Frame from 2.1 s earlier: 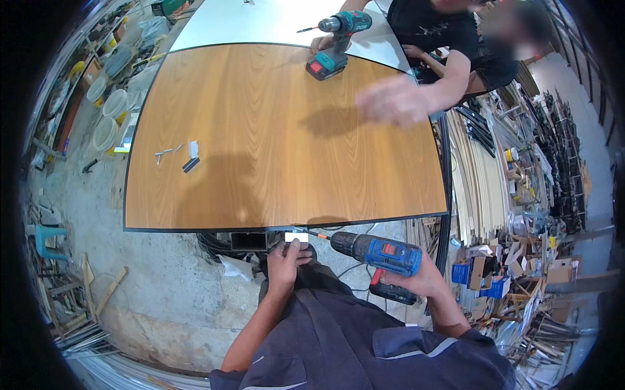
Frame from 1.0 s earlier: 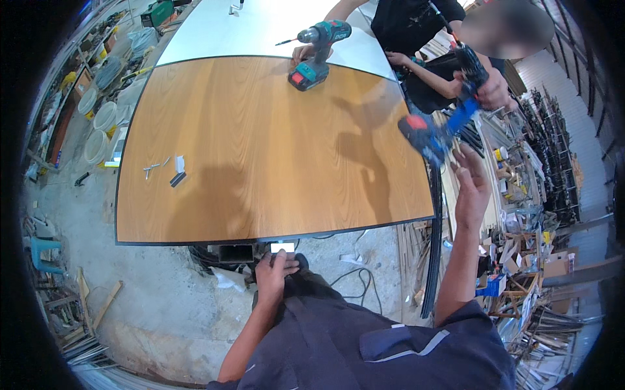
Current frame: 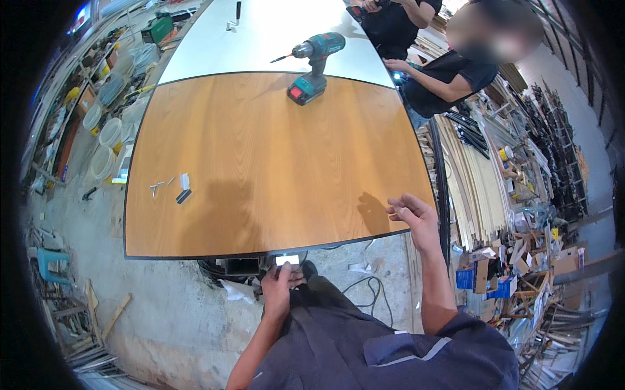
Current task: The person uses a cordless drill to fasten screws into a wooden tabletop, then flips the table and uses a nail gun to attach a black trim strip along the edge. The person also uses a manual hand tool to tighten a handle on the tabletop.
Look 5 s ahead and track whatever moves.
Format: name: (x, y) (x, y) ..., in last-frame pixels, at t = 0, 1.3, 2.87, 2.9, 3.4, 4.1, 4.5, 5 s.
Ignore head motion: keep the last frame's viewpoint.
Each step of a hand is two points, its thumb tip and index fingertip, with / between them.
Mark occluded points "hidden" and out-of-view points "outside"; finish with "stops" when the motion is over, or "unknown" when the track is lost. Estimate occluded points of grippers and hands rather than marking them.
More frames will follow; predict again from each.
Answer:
teal cordless drill: (318, 57) (315, 50) (336, 67) (336, 67) (343, 67) (357, 78) (373, 116) (404, 237)
shiny metal angle bracket: (287, 260) (278, 270) (278, 272) (278, 272) (272, 273) (271, 275) (273, 271) (287, 258)
silver screw: hidden hidden (253, 55) (255, 53) (270, 41) (283, 43) (284, 75) (304, 198)
left hand: (286, 263)/(292, 266) (278, 274)/(279, 274) (278, 275)/(277, 274) (278, 275)/(278, 274) (269, 277)/(274, 280) (269, 277)/(275, 282) (272, 276)/(278, 279) (286, 262)/(291, 264)
right hand: (399, 208)/(396, 199) (298, 77)/(298, 60) (325, 88)/(322, 77) (325, 89)/(322, 77) (318, 91)/(313, 78) (323, 100)/(324, 92) (350, 140)/(343, 126) (393, 257)/(387, 231)

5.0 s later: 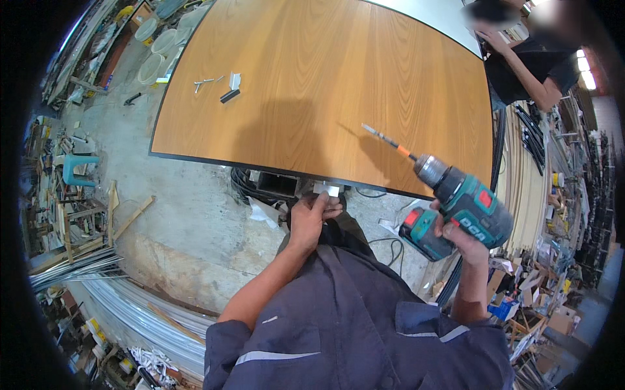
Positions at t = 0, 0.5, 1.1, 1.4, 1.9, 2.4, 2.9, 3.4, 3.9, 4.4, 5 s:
teal cordless drill: (463, 210) (423, 245) (407, 226) (406, 225) (403, 224) (401, 222) (398, 224) (396, 226) (388, 224) stops
shiny metal angle bracket: (327, 190) (321, 191) (319, 190) stops
silver screw: (368, 129) (341, 197) (334, 192) (331, 190) (330, 190) (327, 190) (326, 190) (325, 190) stops
left hand: (325, 193)/(329, 197) (328, 193)/(334, 197) (330, 193)/(338, 199) (330, 193)/(337, 200) (330, 193)/(337, 199) (332, 195)/(338, 200) (332, 195)/(341, 200) (332, 196)/(340, 200) (334, 197)/(343, 210) stops
right hand: (442, 227)/(444, 196) (409, 269)/(416, 244) (399, 253)/(403, 223) (397, 252)/(400, 221) (396, 253)/(399, 224) (398, 255)/(400, 224) (395, 257)/(399, 227) (399, 258)/(395, 219) (396, 259)/(386, 213) (396, 256)/(388, 215) (396, 254)/(389, 211)

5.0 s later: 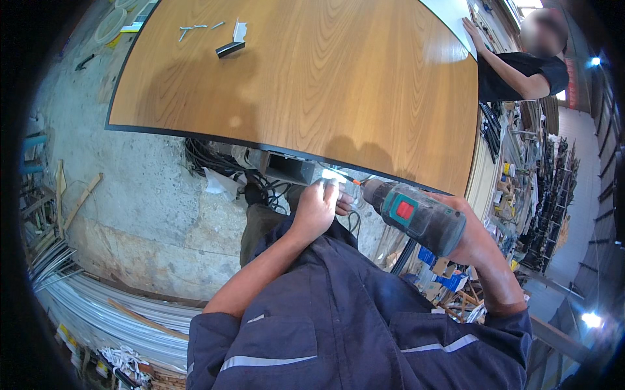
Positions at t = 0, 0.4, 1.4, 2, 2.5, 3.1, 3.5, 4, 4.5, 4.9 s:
teal cordless drill: (416, 215) (416, 213) (401, 256) (405, 245) (403, 241) (407, 245) (408, 247) (418, 246) (424, 236) (427, 228)
shiny metal angle bracket: (333, 175) (334, 175) (346, 165) (346, 165) (346, 165) (346, 165) (346, 165) hidden hidden hidden
black angle bracket: (230, 49) (230, 49) (230, 49) (230, 49) (227, 43) (291, 130) (313, 182) (319, 172) (326, 172) (330, 178)
silver screw: (338, 173) (340, 172) (345, 197) (344, 199) (344, 185) stops
left hand: (334, 180)/(343, 192) (335, 180)/(343, 190) (318, 191)/(319, 192) (305, 202)/(303, 205) (227, 53)/(214, 44) (276, 120)/(279, 112) (319, 185)/(313, 184) (324, 172)/(319, 172) (322, 172)/(319, 170) (326, 179)/(326, 177)
right hand: (421, 245)/(412, 203) (418, 241)/(411, 197) (386, 272)/(394, 257) (397, 259)/(398, 240) (396, 261)/(404, 240) (392, 262)/(396, 247) (394, 265)/(402, 249) (403, 261)/(408, 246) (411, 258)/(417, 238) (418, 254)/(424, 233)

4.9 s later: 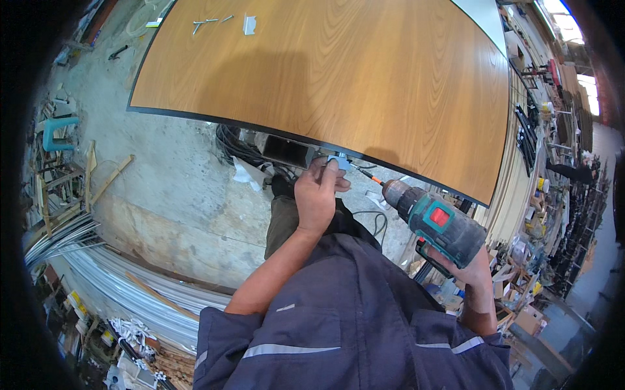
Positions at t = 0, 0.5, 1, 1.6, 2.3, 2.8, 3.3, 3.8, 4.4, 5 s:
teal cordless drill: (438, 224) (439, 222) (439, 221) (438, 216) (437, 217) (436, 216) (431, 217) (428, 215) (426, 222) (427, 227)
right hand: (426, 253)/(434, 229) (428, 252)/(434, 226) (431, 252)/(434, 225) (439, 249)/(436, 217) (436, 253)/(432, 208) (434, 254)/(431, 205) (425, 252)/(422, 201) stops

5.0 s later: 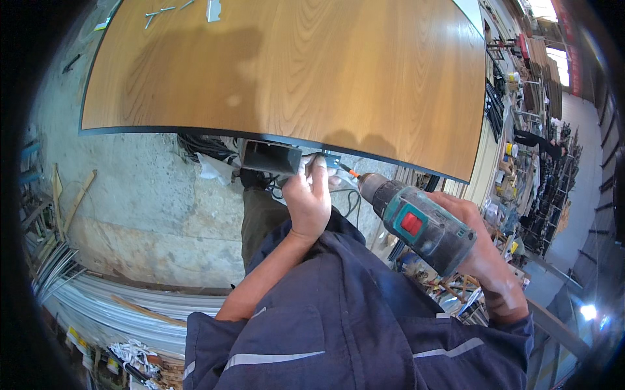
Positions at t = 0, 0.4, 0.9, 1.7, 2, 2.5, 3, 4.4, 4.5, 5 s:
teal cordless drill: (421, 225) (417, 229) (411, 227) (409, 200) (434, 214) (354, 199) (326, 198) (315, 202) (318, 202) (344, 215)
silver screw: (336, 162) (336, 163) (332, 160) (327, 158) stops
left hand: (322, 162)/(324, 162) (322, 162)/(323, 162) (320, 160)/(324, 161) (317, 159)/(322, 160) (302, 154)/(313, 163) (295, 157)/(297, 161) (300, 162)/(298, 162) (264, 194)/(267, 198) (264, 196)/(268, 199) (143, 31)/(132, 32)
right hand: (417, 250)/(412, 199) (414, 252)/(413, 199) (414, 245)/(411, 193) (415, 222)/(404, 176) (433, 236)/(428, 204) (363, 223)/(359, 206) (337, 210)/(335, 195) (320, 218)/(319, 196) (321, 220)/(319, 197) (345, 236)/(343, 217)

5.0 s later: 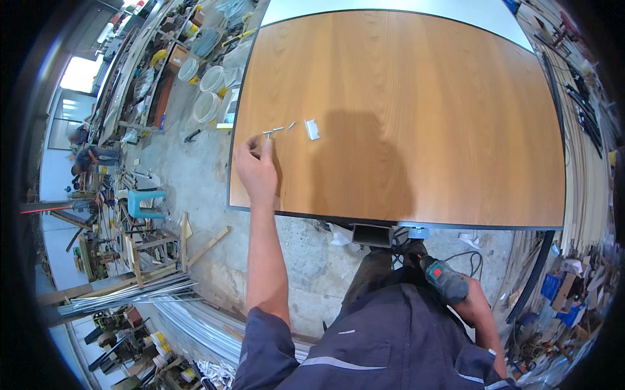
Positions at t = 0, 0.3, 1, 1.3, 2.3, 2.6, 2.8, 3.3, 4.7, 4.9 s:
teal cordless drill: (445, 280) (456, 289) (484, 313) (477, 316) (477, 311) (478, 295) (478, 297) (479, 292) (468, 288) (466, 292)
silver screw: (269, 137) (268, 134) (412, 270) (413, 274) (423, 249) (421, 238) (421, 238) (421, 237) (411, 234) (411, 235)
left hand: (265, 140)/(256, 139) (269, 135)/(264, 140) (405, 269)/(410, 267) (401, 268)/(407, 267) (418, 245)/(433, 248) (419, 239)/(434, 239) (421, 239)/(435, 240) (419, 240)/(434, 242) (412, 234)/(418, 247) (410, 232)/(417, 246)
right hand: (445, 298)/(445, 281) (453, 307)/(455, 288) (467, 331)/(479, 309) (460, 335)/(471, 313) (467, 334)/(478, 295) (466, 326)/(476, 285) (466, 326)/(477, 283) (468, 323)/(476, 280) (466, 312)/(468, 265) (466, 312)/(467, 266)

